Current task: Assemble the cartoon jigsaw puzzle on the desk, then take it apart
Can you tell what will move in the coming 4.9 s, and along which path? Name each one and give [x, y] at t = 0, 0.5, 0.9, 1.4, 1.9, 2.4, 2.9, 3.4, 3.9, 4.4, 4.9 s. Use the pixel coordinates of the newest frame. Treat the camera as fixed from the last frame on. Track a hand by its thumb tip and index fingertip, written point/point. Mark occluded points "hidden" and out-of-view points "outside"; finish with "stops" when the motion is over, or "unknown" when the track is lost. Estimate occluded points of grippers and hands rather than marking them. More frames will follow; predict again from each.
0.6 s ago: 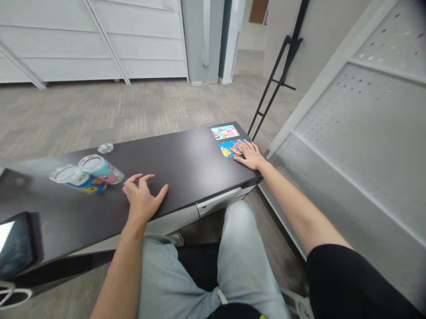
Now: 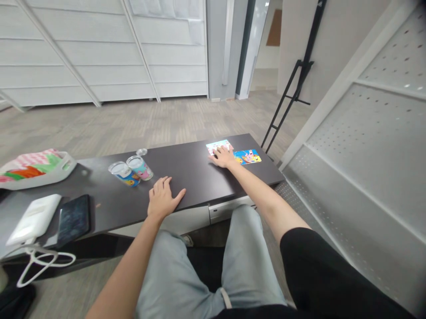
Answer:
dark blue SpongeBob boat puzzle: [246, 157] [247, 157] [242, 146] stops
turquoise and pink cartoon jigsaw puzzle: [219, 148] [197, 172] [194, 174] [195, 171] [196, 176] [199, 180] [199, 180] [201, 179] [198, 179] [196, 175] [196, 173]
left hand: [184, 188]/[173, 174] [189, 195]/[190, 178] [188, 196]/[188, 183] [194, 183]/[184, 168] [200, 188]/[191, 168] [198, 194]/[194, 173] [199, 192]/[197, 174] [199, 190]/[196, 171] [196, 194]/[189, 177] [193, 182]/[191, 177] [193, 176]/[190, 167]
right hand: [207, 156]/[211, 150] [230, 165]/[238, 158] [232, 154]/[238, 148] [198, 172]/[204, 159] [200, 179]/[200, 164] [204, 188]/[202, 168] [204, 184]/[201, 169] [206, 189]/[203, 170] [205, 188]/[200, 169] [200, 181]/[200, 175] [204, 178]/[202, 167]

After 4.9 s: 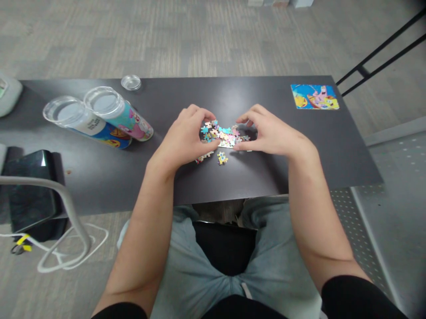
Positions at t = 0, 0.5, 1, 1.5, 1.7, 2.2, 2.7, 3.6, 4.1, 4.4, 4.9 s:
left hand: [218, 144]/[215, 126] [225, 147]/[222, 135] [218, 132]/[221, 127] [215, 133]/[221, 120] [213, 144]/[214, 129] [210, 134]/[214, 128] [229, 138]/[222, 127] [224, 138]/[220, 127] [207, 170]/[196, 147] [204, 161]/[201, 154] [208, 142]/[211, 137]
right hand: [235, 150]/[234, 130] [234, 149]/[234, 137] [243, 147]/[240, 134] [235, 132]/[231, 127] [235, 133]/[230, 129] [229, 131]/[234, 127] [221, 130]/[229, 122] [218, 131]/[228, 133] [247, 156]/[253, 137] [241, 149]/[247, 144] [232, 141]/[229, 131]

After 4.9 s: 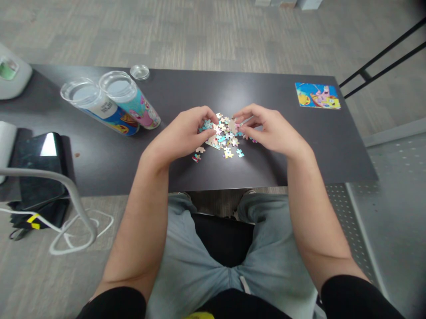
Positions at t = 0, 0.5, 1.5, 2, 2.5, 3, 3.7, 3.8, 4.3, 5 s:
left hand: [213, 133]/[216, 128] [203, 156]/[196, 131] [205, 143]/[202, 134] [201, 125]/[201, 130] [217, 123]/[215, 126] [220, 122]/[218, 125] [226, 150]/[222, 122] [223, 142]/[223, 125] [214, 124]/[221, 117] [215, 139]/[217, 130]
right hand: [237, 133]/[234, 123] [247, 149]/[251, 138] [228, 143]/[227, 127] [225, 144]/[221, 113] [218, 137]/[220, 129] [212, 136]/[223, 130] [227, 140]/[223, 126] [227, 137]/[225, 129] [237, 127]/[229, 115] [231, 138]/[230, 125]

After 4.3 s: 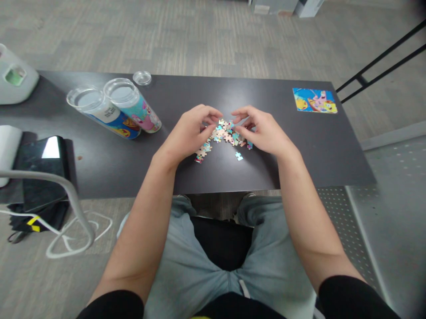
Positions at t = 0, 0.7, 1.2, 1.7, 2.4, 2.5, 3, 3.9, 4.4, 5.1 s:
turquoise and pink cartoon jigsaw puzzle: [224, 133] [222, 131] [220, 130] [219, 129] [222, 128] [222, 127] [221, 127] [220, 127] [223, 128] [225, 123]
left hand: [214, 128]/[221, 121] [214, 142]/[216, 133] [217, 142]/[217, 128] [204, 140]/[202, 123] [209, 144]/[203, 135] [208, 143]/[205, 138] [209, 141]/[206, 140] [214, 137]/[212, 133] [218, 158]/[216, 139] [210, 127]/[212, 126]
right hand: [236, 131]/[229, 119] [231, 141]/[229, 129] [223, 143]/[222, 129] [239, 156]/[238, 128] [233, 146]/[232, 125] [231, 140]/[232, 123] [225, 144]/[221, 122] [221, 137]/[222, 134] [236, 127]/[237, 126] [236, 146]/[241, 140]

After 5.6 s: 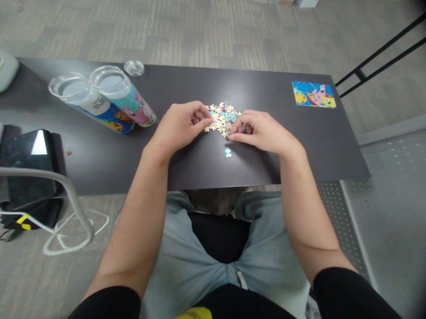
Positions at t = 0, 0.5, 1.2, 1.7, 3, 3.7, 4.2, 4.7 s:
red and teal puzzle piece: hidden [225, 137] [219, 146] [210, 158] stops
red and white puzzle piece: hidden [217, 132] [213, 136] [216, 142] [219, 147] [221, 155] stops
pale lilac puzzle piece: hidden hidden hidden hidden [241, 129] [239, 149] stops
left hand: [212, 124]/[210, 121] [214, 134]/[214, 132] [209, 134]/[207, 134] [213, 143]/[206, 137] [216, 147]/[206, 142] [216, 130]/[217, 125] [225, 129]/[227, 124] [223, 141]/[227, 141]
right hand: [227, 140]/[232, 140] [227, 142]/[230, 137] [223, 152]/[221, 148] [229, 153]/[230, 149] [242, 131]/[249, 130] [241, 130]/[244, 125] [235, 128]/[245, 126] [248, 130]/[253, 130]

